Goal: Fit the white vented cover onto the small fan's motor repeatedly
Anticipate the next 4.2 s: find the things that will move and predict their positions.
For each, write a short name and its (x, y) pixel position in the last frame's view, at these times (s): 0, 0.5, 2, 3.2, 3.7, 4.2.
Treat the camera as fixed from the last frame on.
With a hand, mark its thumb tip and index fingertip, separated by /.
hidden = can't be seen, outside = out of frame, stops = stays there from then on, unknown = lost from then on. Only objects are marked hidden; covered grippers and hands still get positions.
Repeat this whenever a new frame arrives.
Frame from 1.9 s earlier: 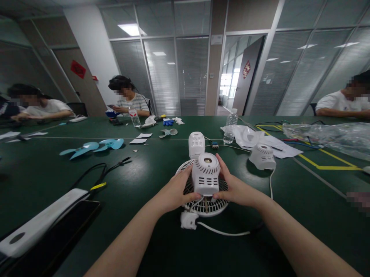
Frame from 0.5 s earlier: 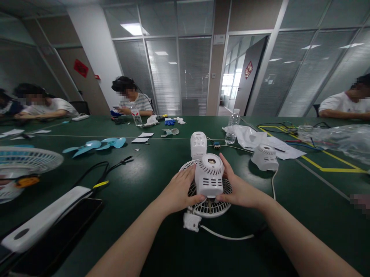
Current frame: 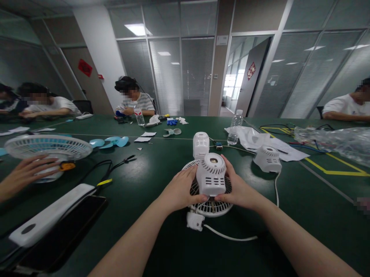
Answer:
white vented motor cover: (211, 175) (212, 173) (213, 175) (230, 188) hidden hidden
small fan with white grille and motor: (208, 195) (209, 194) (204, 190) (219, 203) hidden hidden
left hand: (205, 199)/(203, 166) (206, 196)/(200, 171) (184, 168)/(187, 166) (179, 175)/(182, 169) (181, 176)/(184, 171) (181, 176)/(185, 171)
right hand: (215, 199)/(222, 154) (215, 198)/(223, 153) (217, 203)/(226, 155) (232, 219)/(241, 170) unknown

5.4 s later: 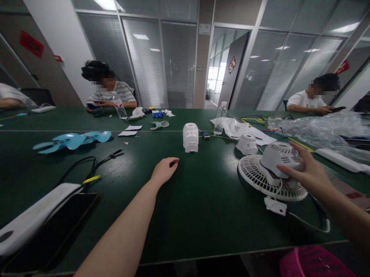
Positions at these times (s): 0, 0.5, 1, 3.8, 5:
white vented motor cover: (282, 160) hidden hidden (250, 140) (250, 140)
small fan with white grille and motor: (271, 178) (271, 178) (271, 178) hidden (197, 173)
left hand: (176, 164)/(179, 159) (177, 164)/(179, 159) (176, 163)/(179, 159) (178, 162)/(180, 158) (182, 158)/(181, 152)

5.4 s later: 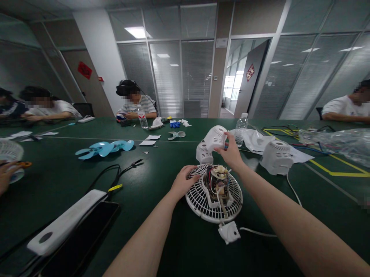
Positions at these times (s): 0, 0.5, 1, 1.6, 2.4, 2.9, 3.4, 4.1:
small fan with white grille and motor: (214, 192) (214, 194) (223, 202) (221, 202) (222, 202) (220, 198) stops
white vented motor cover: (216, 138) (232, 163) (221, 176) (218, 176) (219, 175) (219, 173) stops
left hand: (199, 175)/(198, 167) (197, 173)/(197, 167) (216, 191)/(208, 162) (217, 205)/(206, 161) (218, 204)/(204, 160) stops
right hand: (216, 148)/(224, 133) (236, 181)/(252, 156) (227, 195)/(231, 167) (225, 199)/(232, 164) (225, 195)/(231, 164) (224, 192)/(231, 163) (224, 191)/(232, 163) (226, 189)/(235, 161)

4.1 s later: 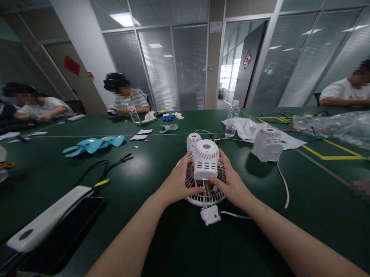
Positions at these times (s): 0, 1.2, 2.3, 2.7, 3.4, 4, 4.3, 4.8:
white vented motor cover: (205, 159) (204, 167) stops
left hand: (202, 190)/(189, 150) (202, 188)/(189, 150) (202, 188)/(191, 150) (202, 189)/(194, 152) (201, 189)/(193, 151) (202, 189)/(195, 157) stops
right hand: (210, 177)/(219, 148) (210, 187)/(215, 151) (210, 186)/(215, 151) (212, 187)/(215, 153) (210, 185)/(213, 152) (210, 186)/(213, 154) (211, 189)/(213, 154) (211, 185)/(213, 152)

